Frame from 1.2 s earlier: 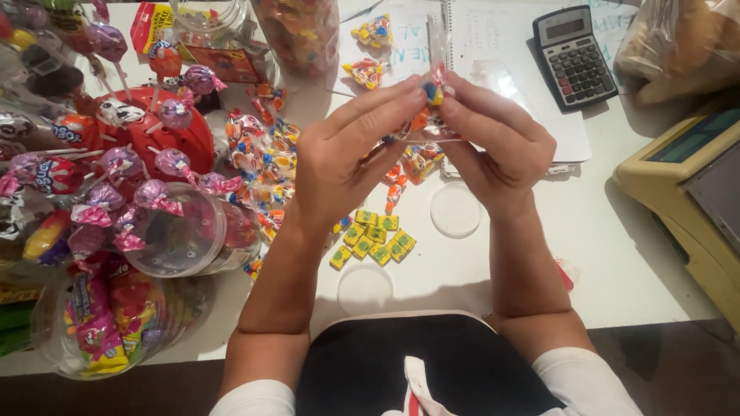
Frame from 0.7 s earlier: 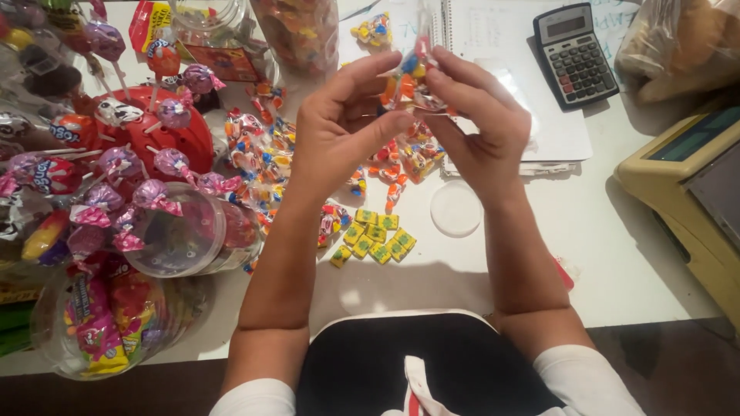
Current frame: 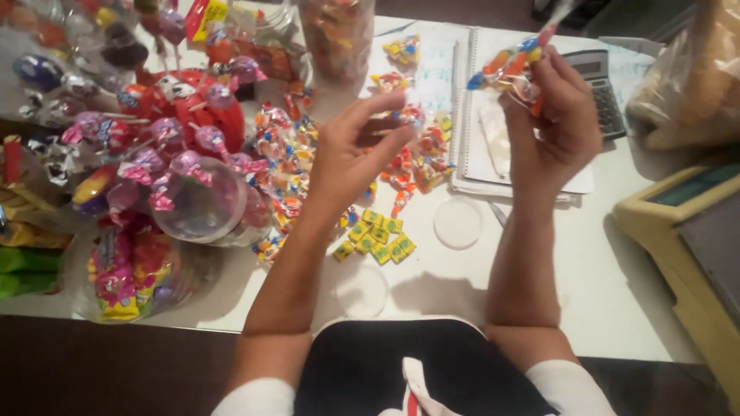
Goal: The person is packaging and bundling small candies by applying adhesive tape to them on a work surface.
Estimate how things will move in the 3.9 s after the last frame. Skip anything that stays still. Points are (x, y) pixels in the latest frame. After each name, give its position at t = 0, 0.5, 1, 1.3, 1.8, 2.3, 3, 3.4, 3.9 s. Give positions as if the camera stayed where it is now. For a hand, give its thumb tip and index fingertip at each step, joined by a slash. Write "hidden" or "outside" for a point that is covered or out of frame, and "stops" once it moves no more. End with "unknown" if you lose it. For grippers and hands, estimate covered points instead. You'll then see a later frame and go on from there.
small clear bag of colorful candies: (512, 73) (513, 66) (555, 102) (502, 213) (444, 237) (381, 199) (330, 209) (375, 192) (405, 180)
left hand: (412, 134)/(409, 102) (386, 165)/(382, 146) (348, 313)/(373, 274) (358, 312)/(373, 275) (396, 303)/(395, 270) (387, 214)/(391, 184) (338, 201)/(332, 191) (395, 208)/(380, 176) (401, 194)/(394, 166)
right hand: (508, 92)/(541, 69) (511, 83)/(532, 60) (550, 119)/(584, 101) (500, 224)/(519, 206) (445, 248)/(451, 231) (393, 228)/(389, 200) (368, 189)/(354, 173) (394, 205)/(387, 204) (412, 199)/(424, 155)

